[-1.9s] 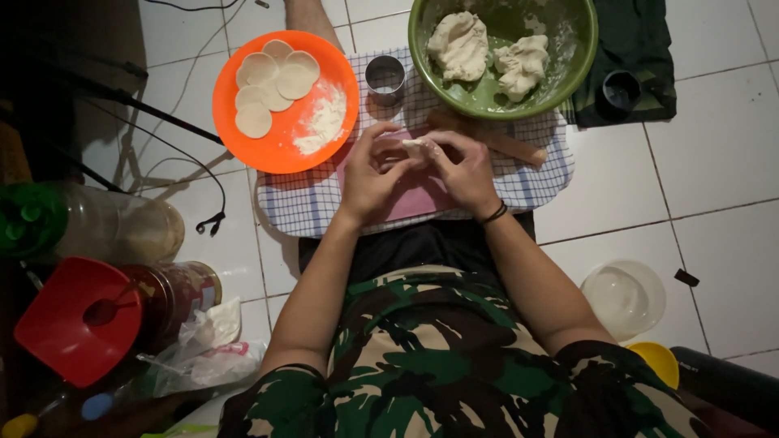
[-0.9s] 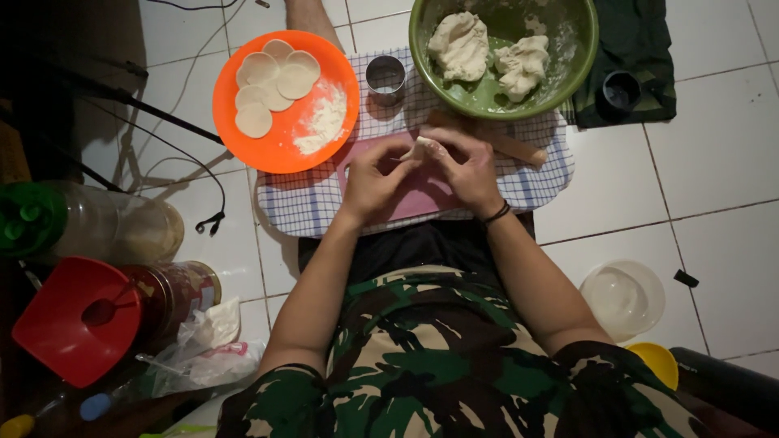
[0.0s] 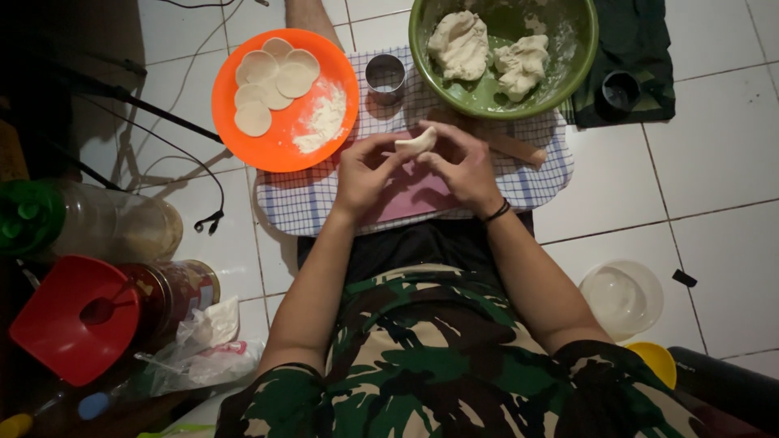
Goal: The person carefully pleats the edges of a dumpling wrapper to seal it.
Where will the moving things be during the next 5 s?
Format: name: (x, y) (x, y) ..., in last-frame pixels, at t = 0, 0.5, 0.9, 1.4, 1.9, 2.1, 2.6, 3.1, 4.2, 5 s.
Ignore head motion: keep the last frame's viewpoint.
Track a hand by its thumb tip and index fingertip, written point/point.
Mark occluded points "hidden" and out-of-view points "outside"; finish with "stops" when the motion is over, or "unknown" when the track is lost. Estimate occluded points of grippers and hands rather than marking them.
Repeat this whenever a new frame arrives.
small white dough wrapper: (417, 142) (422, 145) (414, 151) (411, 154) (413, 158) (412, 151) (417, 152) (417, 153) (408, 128) (413, 143)
left hand: (407, 146)/(401, 134) (410, 155)/(406, 141) (418, 158)/(412, 141) (414, 155)/(407, 146) (416, 157)/(414, 150) (419, 164)/(407, 134) (411, 161)/(404, 147) (405, 148)/(405, 148) (401, 146)/(407, 128) (406, 146)/(412, 141)
right hand: (415, 156)/(420, 130) (419, 156)/(423, 129) (418, 158)/(417, 150) (420, 159)/(417, 153) (420, 159)/(414, 155) (427, 149)/(419, 145) (419, 155)/(415, 149) (417, 161)/(413, 153) (417, 153)/(411, 130) (416, 158)/(414, 140)

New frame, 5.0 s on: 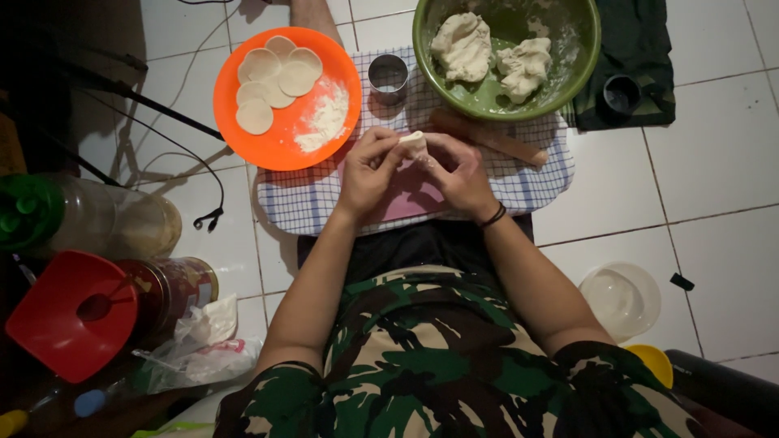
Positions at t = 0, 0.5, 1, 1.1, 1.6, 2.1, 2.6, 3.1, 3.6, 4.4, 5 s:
left hand: (406, 147)/(411, 142) (418, 158)/(413, 145) (414, 158)/(413, 145) (417, 158)/(414, 147) (411, 145)/(408, 136) (414, 155)/(409, 149) (414, 155)/(410, 137) (411, 144)/(409, 140) stops
right hand: (416, 159)/(414, 141) (412, 167)/(413, 147) (419, 157)/(410, 145) (419, 156)/(413, 145) (413, 159)/(413, 145) (422, 156)/(418, 150) (428, 146)/(422, 144) (413, 160)/(417, 143) (412, 164)/(417, 124) (415, 161)/(421, 120) (408, 170)/(408, 116)

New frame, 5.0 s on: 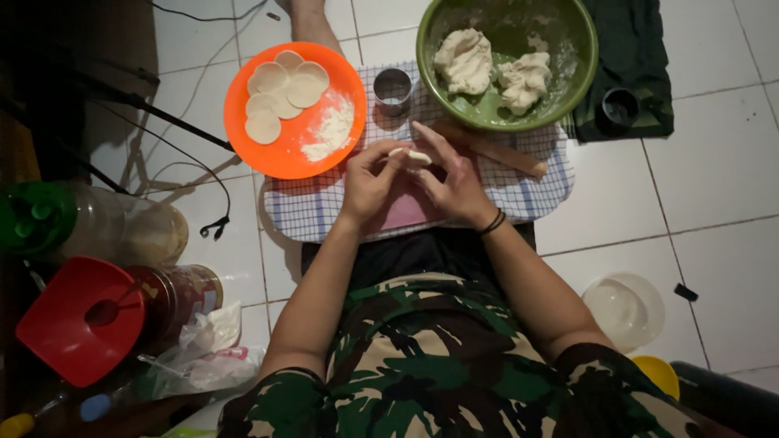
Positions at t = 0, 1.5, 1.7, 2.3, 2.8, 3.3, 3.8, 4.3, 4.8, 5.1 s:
left hand: (411, 153)/(414, 145) (421, 173)/(410, 151) (412, 159)/(410, 157) (405, 155)/(398, 149) (422, 169)/(413, 150) (420, 163)/(410, 150) (420, 167)/(412, 157) (409, 159)/(409, 158) (408, 156)/(403, 147) (414, 156)/(411, 146)
right hand: (412, 174)/(412, 122) (412, 178)/(396, 128) (407, 181)/(394, 132) (400, 178)/(403, 132) (418, 158)/(419, 157) (425, 153)/(420, 148) (417, 160)/(413, 151) (415, 166)/(412, 155) (413, 161)/(413, 151) (415, 168)/(414, 153)

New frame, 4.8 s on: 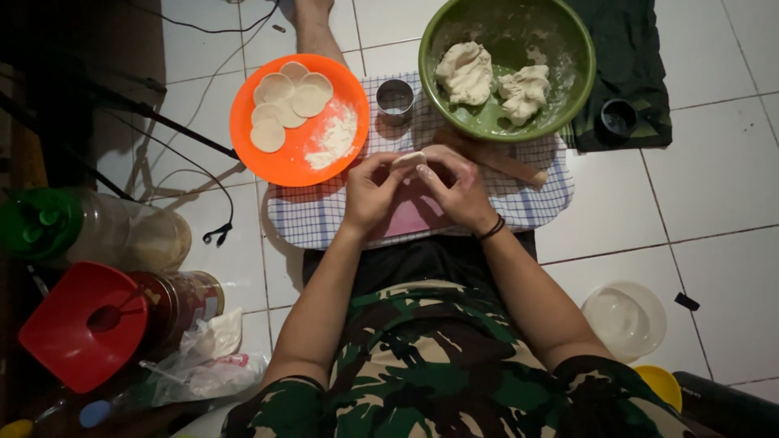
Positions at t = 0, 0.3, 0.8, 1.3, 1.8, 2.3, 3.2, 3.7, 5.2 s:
small white dough wrapper: (409, 162) (412, 164) (411, 153) (424, 154) (422, 160) (421, 161) (406, 162) (407, 165) (411, 168)
left hand: (409, 163)/(404, 155) (415, 163)/(412, 153) (401, 157)/(407, 151) (424, 179)/(416, 145) (424, 187)/(416, 151) (423, 189)/(415, 149) (410, 166)/(399, 145) (422, 171)/(414, 154) (411, 166)/(407, 160)
right hand: (413, 168)/(414, 158) (416, 175)/(415, 161) (418, 167)/(418, 145) (429, 161)/(429, 149) (434, 163)/(427, 156) (428, 162)/(423, 152) (408, 188)/(410, 157) (413, 175)/(409, 161) (414, 183)/(410, 168)

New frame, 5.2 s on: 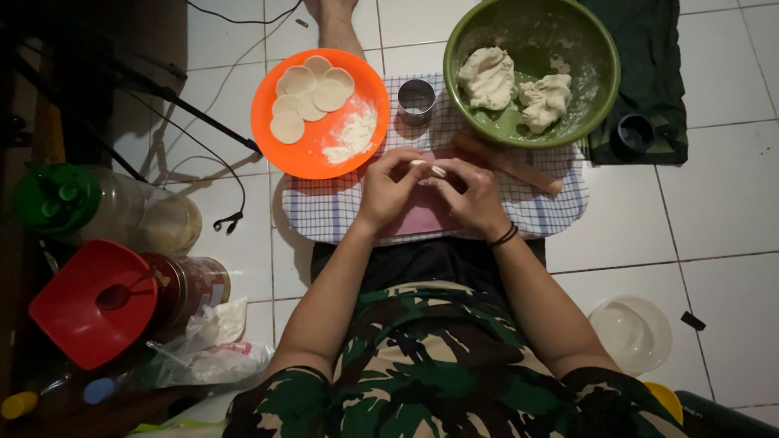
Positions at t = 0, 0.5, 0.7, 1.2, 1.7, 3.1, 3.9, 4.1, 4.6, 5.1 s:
small white dough wrapper: (430, 168) (435, 163) (438, 164) (444, 160) (429, 171) (429, 162) (441, 165) stops
left hand: (429, 167)/(426, 160) (439, 173)/(433, 159) (439, 178)/(433, 160) (436, 175)/(436, 163) (440, 165)/(436, 159) (435, 174)/(430, 157) (439, 175)/(437, 163) (442, 181)/(438, 165) (437, 169)/(435, 153) (436, 173)/(434, 163)
right hand: (431, 183)/(429, 168) (441, 169)/(439, 162) (451, 164)/(448, 159) (442, 174)/(443, 163) (428, 191)/(428, 164) (435, 180)/(432, 153) (444, 170)/(448, 144) (453, 166)/(452, 155) (437, 172)/(436, 164) (439, 178)/(437, 162)

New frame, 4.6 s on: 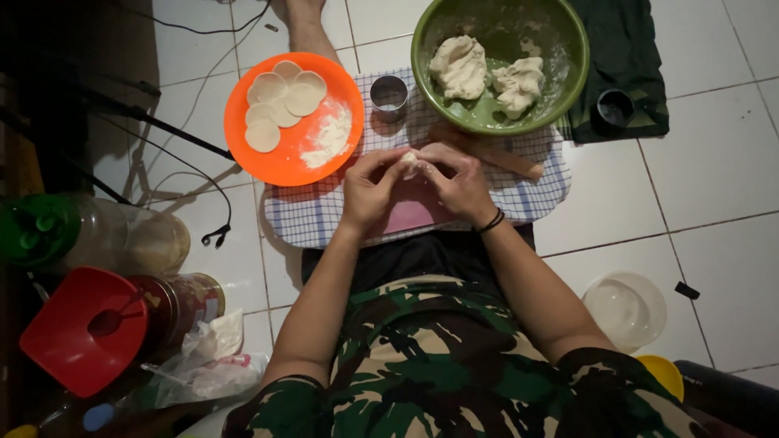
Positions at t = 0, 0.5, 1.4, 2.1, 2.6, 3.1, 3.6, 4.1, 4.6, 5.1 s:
small white dough wrapper: (409, 161) (414, 165) (412, 163) (406, 161) (412, 169) (409, 167) (414, 163) (413, 173) (422, 159) (427, 166)
left hand: (412, 164)/(408, 148) (412, 168)/(408, 158) (412, 171)/(406, 152) (408, 166)/(401, 155) (415, 173)/(406, 169) (410, 167)/(404, 162) (403, 163)/(401, 130) (408, 165)/(398, 127) (399, 158)/(396, 133) (409, 164)/(405, 144)

